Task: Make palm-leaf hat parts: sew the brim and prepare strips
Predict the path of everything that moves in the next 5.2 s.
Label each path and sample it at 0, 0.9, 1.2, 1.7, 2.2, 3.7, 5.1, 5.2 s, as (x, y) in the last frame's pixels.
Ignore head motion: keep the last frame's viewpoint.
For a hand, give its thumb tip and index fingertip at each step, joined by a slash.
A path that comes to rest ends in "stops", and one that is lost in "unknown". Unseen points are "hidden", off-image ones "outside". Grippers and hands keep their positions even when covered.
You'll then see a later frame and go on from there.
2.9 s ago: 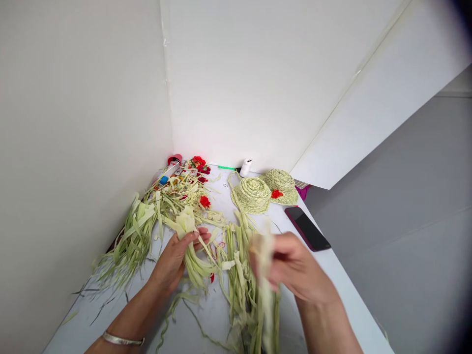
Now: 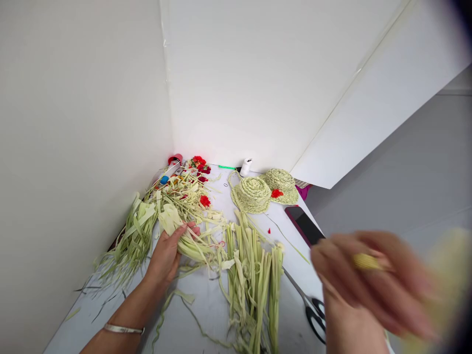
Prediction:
bunch of wide palm-leaf strips: (182, 237) (169, 231) (169, 234) (158, 241) (133, 225) (131, 234) hidden (119, 203)
bundle of narrow palm-leaf strips: (252, 280) (252, 280) (252, 280) (252, 280) (252, 280) (244, 266) (154, 222) (145, 228)
loose heap of palm-leaf strips: (134, 235) (134, 235) (134, 235) (134, 235) (134, 235) (134, 235) hidden (115, 231)
left hand: (193, 224)/(191, 223) (160, 211)/(158, 214) (166, 213)/(171, 214) (153, 201)/(148, 217) (135, 213)/(128, 196) (201, 254)/(204, 246) unknown

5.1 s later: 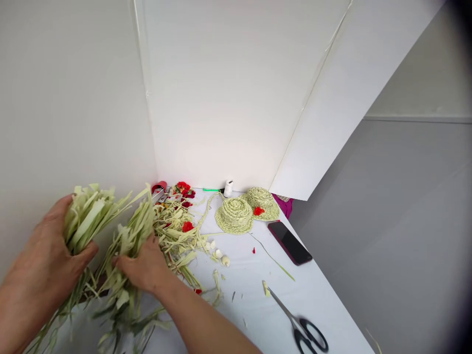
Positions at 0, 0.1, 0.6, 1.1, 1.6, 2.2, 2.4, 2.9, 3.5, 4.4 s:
bunch of wide palm-leaf strips: hidden (91, 244) (157, 264) (167, 278) (133, 254) stops
bundle of narrow palm-leaf strips: (131, 258) (121, 266) (107, 260) stops
loose heap of palm-leaf strips: hidden (86, 273) (148, 293) (152, 311) (131, 269) stops
palm-leaf braid with loose strands: (199, 228) (199, 228) (203, 219) (210, 231) (212, 229) (215, 230) (215, 227) (212, 227) (213, 228) (216, 225)
right hand: (111, 269)/(143, 230) (116, 271)/(139, 238) (197, 226)/(205, 213) (211, 220)/(210, 223) (209, 227)/(211, 228) (217, 232)/(213, 228) (219, 225)/(215, 227) (216, 224)/(214, 228) (214, 231)/(215, 230) (217, 224)/(214, 228)

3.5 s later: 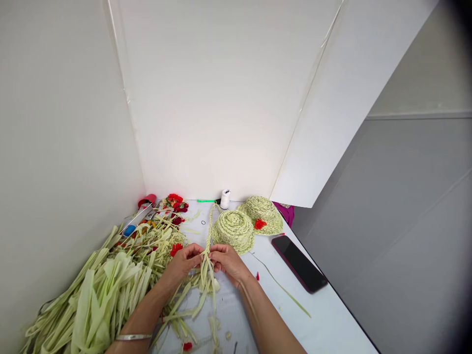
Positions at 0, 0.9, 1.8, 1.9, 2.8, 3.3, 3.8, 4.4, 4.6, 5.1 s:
right hand: (208, 256)/(209, 254) (210, 248)/(208, 252) (204, 259)/(202, 256) (205, 259)/(202, 256) (209, 258)/(209, 260) (217, 257)/(213, 257) (212, 243)/(207, 236) (204, 251)/(214, 257) (205, 256)/(211, 263) (233, 286)/(232, 294)

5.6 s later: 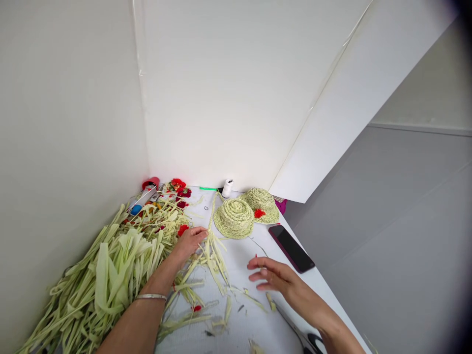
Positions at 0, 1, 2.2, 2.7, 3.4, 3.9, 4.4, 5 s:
left hand: (210, 233)/(209, 237) (211, 233)/(211, 237) (213, 231)/(212, 239) (213, 233)/(204, 242) (213, 230)/(207, 241) (211, 228)/(208, 238) (215, 232)/(211, 243) (213, 239)/(206, 248)
right hand: (262, 267)/(252, 268) (217, 237)/(217, 242) (215, 234)/(214, 239) (217, 233)/(217, 237) (216, 239)/(212, 240) (223, 219)/(219, 229) (215, 242)/(210, 241) (211, 235)/(213, 243)

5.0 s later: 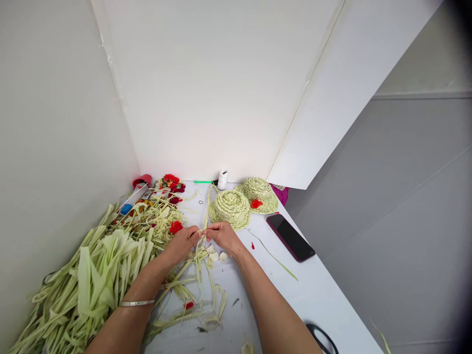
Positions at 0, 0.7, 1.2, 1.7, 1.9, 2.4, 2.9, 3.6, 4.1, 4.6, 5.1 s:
palm-leaf braid with loose strands: (202, 233) (207, 233) (205, 233) (209, 223) (205, 233) (203, 233) (203, 232) (210, 229) (208, 233) stops

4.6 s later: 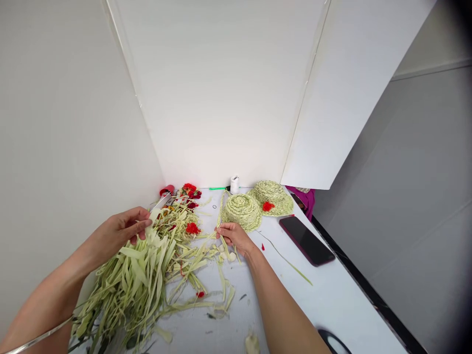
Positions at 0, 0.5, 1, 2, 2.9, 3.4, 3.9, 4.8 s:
single pale palm-leaf strip: hidden (158, 221) (162, 246) (222, 244) (224, 252) stops
left hand: (154, 221)/(150, 228) (165, 219)/(167, 217) (160, 245)/(154, 249) (221, 259)/(227, 261) (209, 244)/(210, 244) (214, 227)/(215, 233) (217, 228)/(217, 233) (215, 233)/(211, 241)

